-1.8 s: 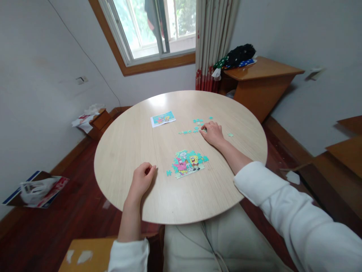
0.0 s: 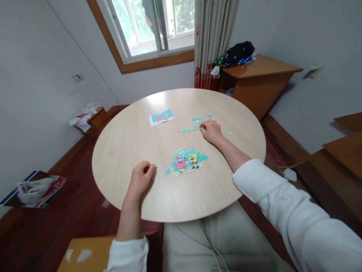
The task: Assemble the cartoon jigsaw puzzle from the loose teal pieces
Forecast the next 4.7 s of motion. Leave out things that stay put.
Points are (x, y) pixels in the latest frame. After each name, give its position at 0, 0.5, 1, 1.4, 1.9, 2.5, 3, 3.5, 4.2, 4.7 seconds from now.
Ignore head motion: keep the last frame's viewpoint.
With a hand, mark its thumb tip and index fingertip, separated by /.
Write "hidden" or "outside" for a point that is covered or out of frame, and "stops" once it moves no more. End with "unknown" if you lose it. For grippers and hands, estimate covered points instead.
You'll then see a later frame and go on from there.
right hand: (201, 128)/(200, 128) (200, 128)/(200, 129) (202, 128)/(199, 129) (202, 128)/(199, 129) (203, 128)/(199, 129) (203, 128)/(199, 129) (203, 128)/(199, 129) (202, 127)/(199, 126) (196, 128)/(195, 123) (188, 134)/(185, 132)

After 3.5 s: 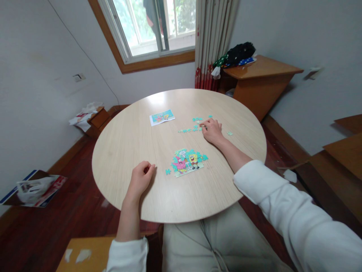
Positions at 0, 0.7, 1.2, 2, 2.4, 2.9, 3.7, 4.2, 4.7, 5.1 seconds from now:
teal jigsaw piece: (185, 131) (185, 131) (185, 131) (190, 134) stops
teal jigsaw piece: hidden hidden hidden hidden hidden hidden (205, 121) (215, 114) (220, 113) (213, 117)
right hand: (203, 127)/(199, 127) (197, 128)/(195, 123) (188, 134)/(185, 132) (188, 134)/(189, 134) (187, 133)/(188, 136) (190, 131)/(189, 134) (204, 115)/(204, 119) (217, 113)/(217, 111) (221, 111)/(219, 110) (212, 114)/(212, 115)

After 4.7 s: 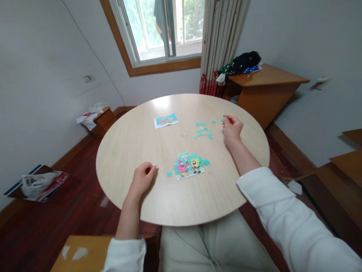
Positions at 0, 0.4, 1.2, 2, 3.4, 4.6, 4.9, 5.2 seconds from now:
teal jigsaw piece: (195, 137) (195, 137) (195, 137) (195, 137) (191, 137) (175, 143) (175, 146) (175, 147)
teal jigsaw piece: (223, 119) (216, 123) (200, 141) (200, 141) hidden hidden hidden hidden
right hand: (225, 117)/(223, 116) (215, 120)/(216, 121) (198, 138)/(198, 139) (200, 131)/(195, 132) (190, 139)/(188, 137) (175, 144)/(174, 140) (175, 145)/(173, 142) (175, 147)/(173, 142)

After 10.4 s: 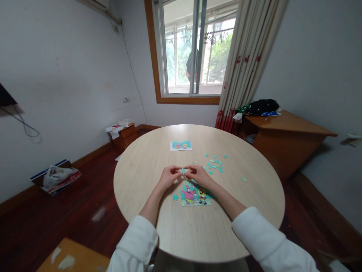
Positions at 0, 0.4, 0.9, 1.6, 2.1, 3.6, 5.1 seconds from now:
teal jigsaw piece: (183, 172) (183, 171) (183, 172) (183, 172) (183, 173) (182, 183) (182, 186)
left hand: (184, 174)/(182, 170) (184, 174)/(182, 170) (185, 174)/(182, 170) (186, 175)/(183, 171) (184, 176)/(183, 171) (173, 171)/(175, 169) (174, 172)/(176, 170)
right hand: (185, 174)/(182, 170) (184, 174)/(182, 170) (185, 174)/(182, 170) (185, 174)/(182, 172) (185, 173)/(185, 173) (182, 185)/(181, 183) (184, 187)/(181, 187)

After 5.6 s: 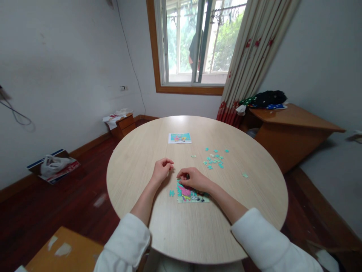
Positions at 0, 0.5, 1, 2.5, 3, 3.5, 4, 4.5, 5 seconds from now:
left hand: (170, 166)/(173, 164) (168, 163)/(169, 162) (169, 161)/(167, 160) (167, 162)/(164, 159) (167, 163)/(165, 159) (169, 162)/(166, 160) (167, 159)/(164, 159) (165, 159)/(162, 161) (164, 160)/(162, 161)
right hand: (180, 182)/(177, 181) (189, 165)/(188, 165) (211, 156)/(207, 154) (227, 153)/(227, 150) (224, 153)/(223, 151) (212, 156)/(211, 156) (223, 154)/(220, 150) (230, 154)/(229, 155) (221, 162)/(222, 163)

